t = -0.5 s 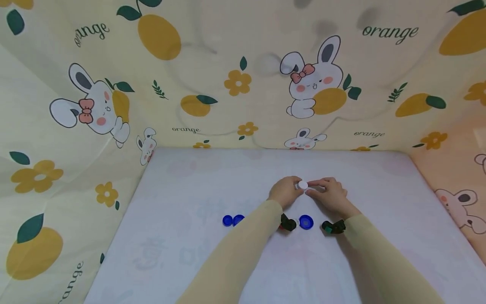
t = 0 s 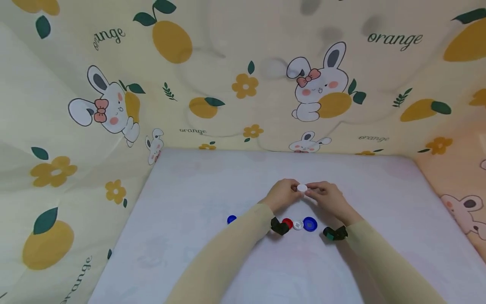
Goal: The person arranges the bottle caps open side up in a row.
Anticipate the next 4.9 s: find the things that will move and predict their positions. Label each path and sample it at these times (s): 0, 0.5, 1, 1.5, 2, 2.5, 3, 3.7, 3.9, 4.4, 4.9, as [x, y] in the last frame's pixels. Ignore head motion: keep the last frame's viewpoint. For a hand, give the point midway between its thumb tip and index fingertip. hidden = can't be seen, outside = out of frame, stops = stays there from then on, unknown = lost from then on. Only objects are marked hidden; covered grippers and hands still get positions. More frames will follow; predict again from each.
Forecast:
white bottle cap: [302, 188] [296, 198] [295, 199] [295, 197] [296, 195] [295, 194] [294, 194] [294, 196] [294, 196] [300, 200] [323, 214]
left hand: [307, 192] [300, 199] [300, 201] [299, 199] [300, 196] [299, 193] [296, 192] [297, 195] [297, 195] [305, 200] [324, 215]
right hand: [309, 189] [302, 199] [302, 201] [300, 198] [301, 196] [302, 195] [301, 192] [300, 197] [300, 197] [308, 201] [326, 217]

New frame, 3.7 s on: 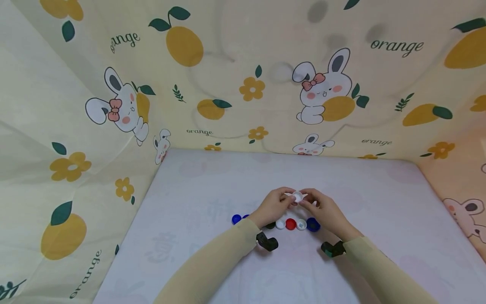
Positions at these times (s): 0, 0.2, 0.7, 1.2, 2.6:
white bottle cap: [298, 197] [298, 197] [304, 201] [326, 215] [325, 224]
left hand: [300, 195] [301, 196] [309, 201] [328, 215] [327, 226]
right hand: [303, 198] [303, 198] [311, 202] [329, 217] [329, 224]

